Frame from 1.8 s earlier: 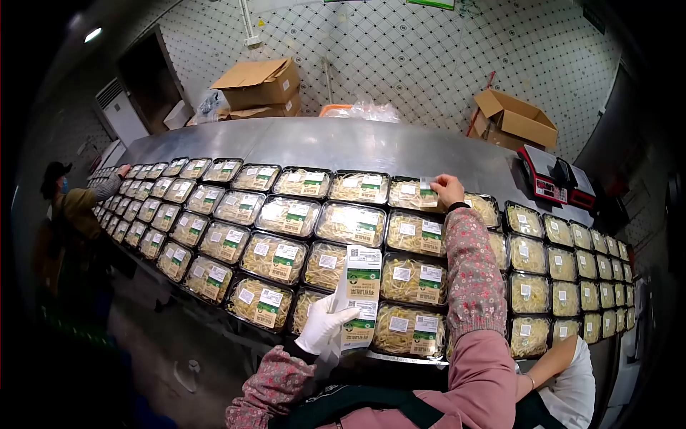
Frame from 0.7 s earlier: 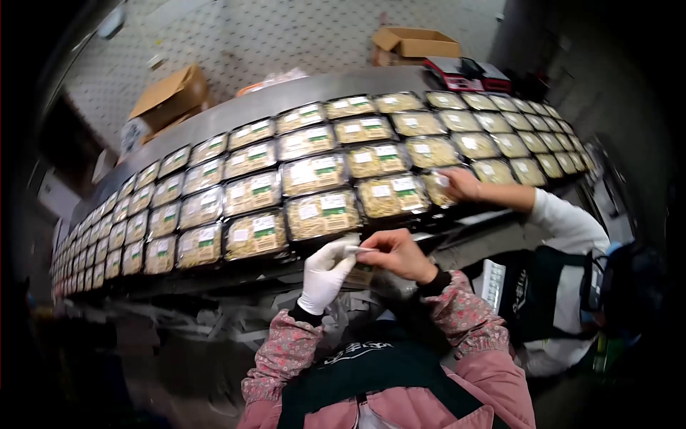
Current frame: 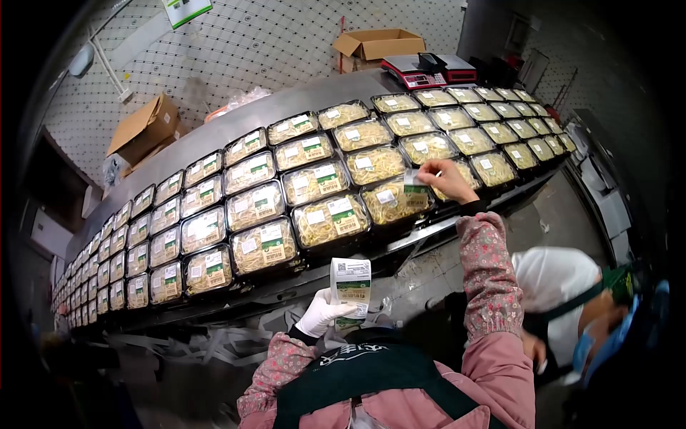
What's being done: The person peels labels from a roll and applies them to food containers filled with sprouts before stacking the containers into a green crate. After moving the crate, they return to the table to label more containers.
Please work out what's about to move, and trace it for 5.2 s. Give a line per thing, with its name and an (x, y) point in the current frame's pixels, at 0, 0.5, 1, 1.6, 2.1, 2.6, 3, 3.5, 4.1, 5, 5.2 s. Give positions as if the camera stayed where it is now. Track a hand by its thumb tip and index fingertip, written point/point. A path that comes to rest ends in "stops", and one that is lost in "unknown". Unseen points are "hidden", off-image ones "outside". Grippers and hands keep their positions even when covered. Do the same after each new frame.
strip of labels on backing paper: (349, 290) (395, 218) (401, 193) (426, 180) (422, 164) (407, 162) (404, 159) (400, 147) (467, 132) (474, 132) (483, 135)
green and white label: hidden (396, 204) (402, 154) (394, 145) (394, 145) hidden hidden hidden hidden hidden hidden
green and white label: hidden hidden hidden (413, 167) (407, 129) (373, 133) stops
green and white label: hidden hidden hidden hidden hidden (396, 141) (396, 132) (353, 108) (361, 107) stops
green and white label: hidden hidden hidden hidden hidden hidden hidden (381, 147) (432, 142) (403, 101) (403, 101)
left hand: (354, 309)/(358, 294) (398, 232)/(397, 222) (411, 210)/(405, 198) (439, 182)/(429, 178) (437, 177)/(429, 173) (417, 167)/(409, 163) (389, 134)/(385, 135) (413, 158)/(407, 156) (458, 120)/(441, 110) (482, 137)/(472, 135) (481, 129)/(460, 124)
right hand: (420, 176)/(420, 177) (413, 193)/(402, 178) (411, 140)/(408, 139) (421, 140)/(404, 136) (408, 112)/(406, 115) (383, 114)/(378, 103) (399, 127)/(396, 127) (354, 105)/(357, 103) (463, 110)/(460, 111) (438, 88)/(426, 90) (473, 112)/(465, 111)

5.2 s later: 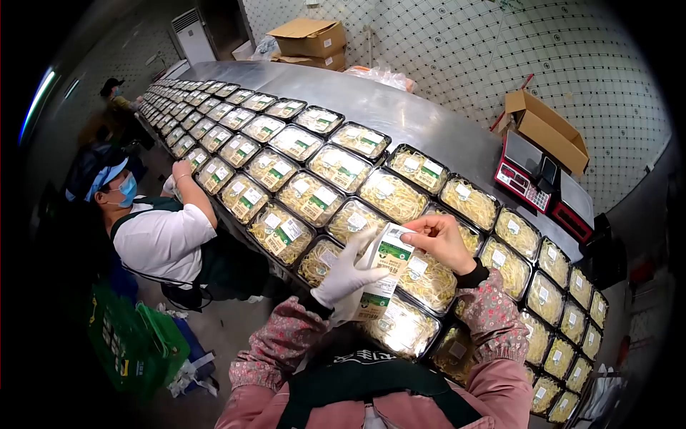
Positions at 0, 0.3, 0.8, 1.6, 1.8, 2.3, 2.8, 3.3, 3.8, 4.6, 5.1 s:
strip of labels on backing paper: (382, 275) (369, 273) (339, 276) (341, 314) (311, 319) (308, 307) (303, 354) (346, 373) (329, 381) (377, 382) (395, 386)
green and white label: (393, 251) (389, 236) (405, 204) (402, 204) (402, 204) (402, 204) (402, 204) hidden hidden hidden hidden
green and white label: hidden hidden (344, 255) (374, 246) (381, 232) (378, 238) stops
green and white label: hidden hidden hidden hidden hidden (318, 299) (314, 350) (351, 284) stops
green and white label: hidden hidden hidden hidden hidden hidden hidden hidden (326, 384) (410, 346) (412, 351)
green and white label: hidden hidden hidden hidden hidden hidden hidden hidden hidden (384, 368) (402, 383)
left hand: (384, 266)/(379, 235) (385, 272)/(386, 258) (334, 298)/(340, 276) (320, 324)/(324, 319) (294, 328)/(297, 321) (293, 315)/(297, 309) (313, 339)/(313, 334) (331, 387)/(338, 378) (325, 379)/(320, 351) (373, 395)/(383, 382) (406, 371)/(406, 364)
right hand: (404, 239)/(401, 229) (403, 224)/(401, 223) (398, 200)/(418, 179) (383, 236)/(386, 239) (392, 221)/(394, 227) (313, 299)/(314, 271) (314, 343)/(316, 338) (348, 293)/(358, 276) (339, 379)/(342, 374) (423, 340)/(444, 317) (419, 376)/(419, 371)

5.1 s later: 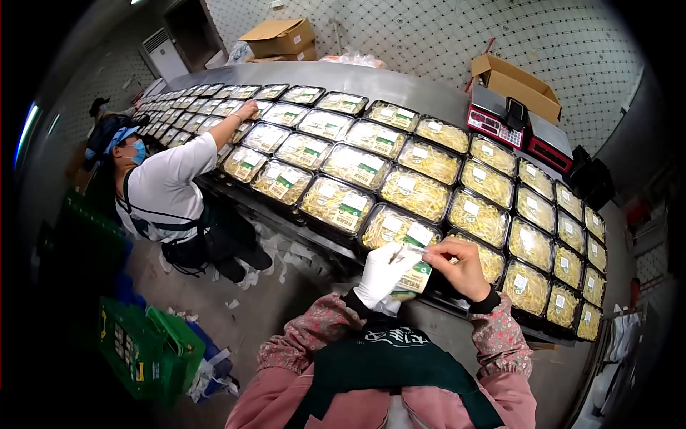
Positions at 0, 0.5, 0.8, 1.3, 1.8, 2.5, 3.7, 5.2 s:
strip of labels on backing paper: (409, 277) (413, 259) (429, 238) (442, 226) (422, 240) (416, 218) (437, 204) (493, 239)
green and white label: (415, 271) (428, 200) (435, 190) (435, 190) (435, 190) (435, 190) hidden hidden
green and white label: hidden (419, 243) (437, 220) (443, 206) (425, 237) (443, 165) stops
green and white label: hidden hidden hidden hidden hidden (421, 187) (453, 136) (457, 137)
left hand: (416, 258)/(414, 254) (419, 272)/(424, 264) (433, 249)/(438, 240) (450, 213)/(452, 204) (430, 215)/(438, 205) (422, 204)/(421, 189) (437, 217)/(435, 205) (494, 258)/(492, 231)
right hand: (429, 258)/(428, 253) (434, 197)/(443, 188) (454, 214)/(449, 204) (476, 217)/(479, 202) (432, 213)/(436, 208) (448, 162)/(452, 158) (456, 133)/(459, 128) (532, 170)/(529, 169)

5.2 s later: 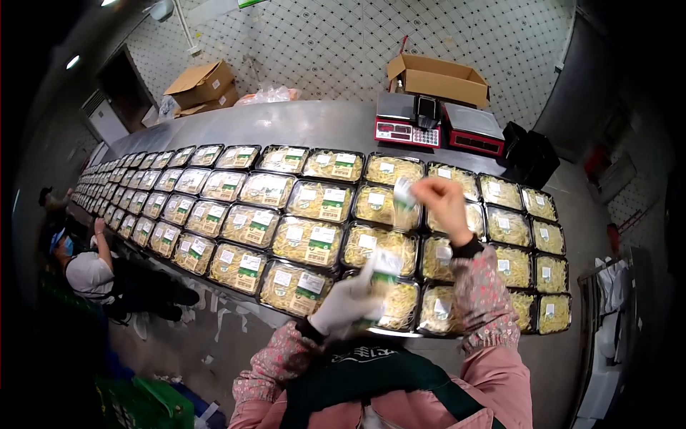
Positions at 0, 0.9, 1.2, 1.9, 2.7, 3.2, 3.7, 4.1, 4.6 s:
strip of labels on backing paper: (379, 281) (418, 288) (411, 283) (404, 301) (374, 317) (388, 332) (354, 353) (395, 356) (448, 361)
green and white label: (404, 204) (407, 173) stops
green and white label: hidden (419, 264) (418, 221) (403, 207) stops
green and white label: hidden hidden hidden (403, 277) (396, 250) stops
green and white label: hidden hidden hidden hidden (373, 297) (391, 324) (390, 306) stops
green and white label: hidden hidden hidden hidden hidden hidden (354, 338) (400, 337) (495, 299)
left hand: (380, 303)/(379, 271) (421, 262)/(415, 245) (418, 291)/(416, 284) (409, 293)/(403, 272) (380, 339)/(379, 322) (388, 309)/(387, 301) (359, 369)/(360, 357) (396, 368)/(396, 341) (431, 376)/(431, 366)
right hand: (415, 190)/(413, 189) (431, 252)/(426, 248) (430, 205)/(428, 205) (418, 267)/(410, 256) (407, 248)/(419, 226) (403, 310)/(400, 304) (398, 302)/(403, 296) (408, 336)/(405, 326) (512, 290)/(507, 288)

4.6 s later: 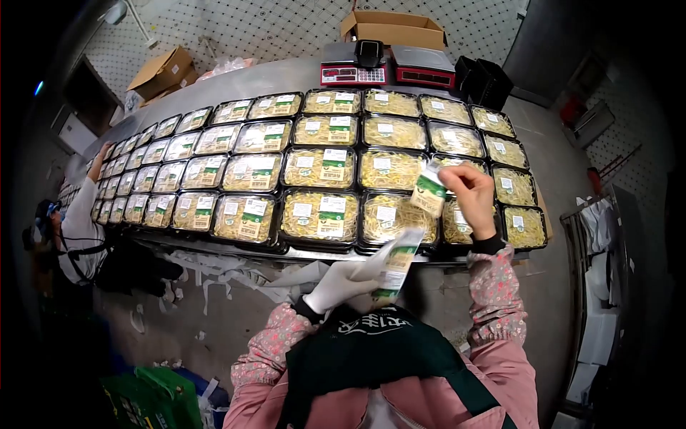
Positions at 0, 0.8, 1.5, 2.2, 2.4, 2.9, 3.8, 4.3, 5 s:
strip of labels on backing paper: (394, 268) (442, 246) (468, 270) (416, 196) (424, 201) (438, 200) (433, 178) (423, 168) (469, 171)
green and white label: (430, 189) (420, 219) stops
green and white label: hidden (446, 240) (410, 172) stops
green and white label: hidden hidden hidden (418, 185) (423, 191) (439, 123) (403, 134) stops
green and white label: hidden hidden hidden hidden hidden hidden (440, 145) (406, 103) (406, 104)
green and white label: hidden hidden hidden hidden hidden hidden hidden (407, 144) (456, 155)
left hand: (377, 285)/(377, 275) (436, 251)/(422, 227) (452, 278)/(452, 271) (406, 171)/(402, 168) (415, 159)/(402, 141) (443, 212)/(442, 198) (434, 143)/(423, 133) (429, 176)/(426, 169) (472, 129)/(466, 125)
right hand: (444, 174)/(440, 174) (461, 230)/(455, 226) (414, 167)/(419, 162) (436, 176)/(431, 152) (433, 181)/(428, 170) (449, 112)/(446, 112) (448, 134)/(446, 135) (406, 99)/(410, 94) (482, 127)/(476, 126)

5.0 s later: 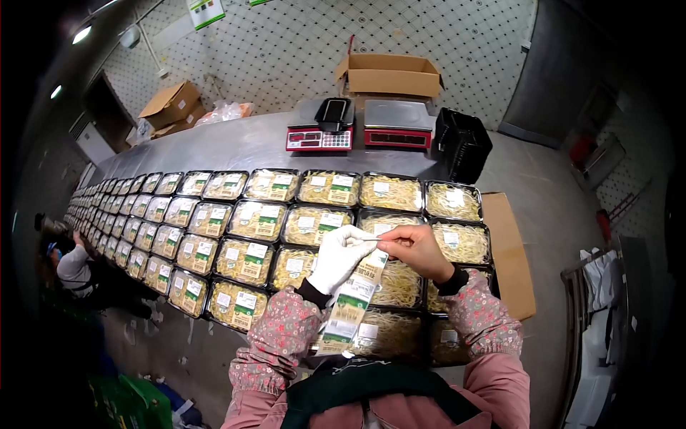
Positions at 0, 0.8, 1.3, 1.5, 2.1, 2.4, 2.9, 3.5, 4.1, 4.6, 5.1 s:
strip of labels on backing paper: (354, 300) (372, 286) (387, 311) (388, 312) (390, 329) (394, 336) (355, 340) (382, 370) (374, 396) (397, 408) (457, 391)
green and white label: (370, 264) (403, 193) stops
green and white label: hidden (377, 244) (403, 262) (423, 218) (403, 234) stops
green and white label: hidden hidden hidden (398, 280) (396, 295) (402, 294) (398, 283) stops
green and white label: hidden hidden hidden hidden hidden hidden (356, 318) (387, 351) (398, 340) stops
green and white label: hidden hidden hidden hidden hidden hidden hidden hidden (377, 379) (403, 403) (475, 344)
left hand: (373, 245)/(371, 237) (374, 274)/(373, 261) (402, 277)/(402, 270) (386, 312)/(387, 296) (401, 313)/(382, 275) (404, 320)/(401, 308) (357, 359)/(358, 343) (388, 362)/(386, 352) (378, 411)/(385, 398) (403, 390)/(401, 382) (452, 406)/(458, 394)
right hand: (382, 246)/(378, 242) (407, 187)/(409, 172) (419, 240)/(417, 239) (426, 213)/(425, 211) (417, 289)/(413, 282) (418, 287)/(417, 281) (406, 286)/(412, 263) (400, 352)/(399, 348) (408, 341)/(424, 316) (416, 396)/(413, 391) (480, 343)/(484, 332)

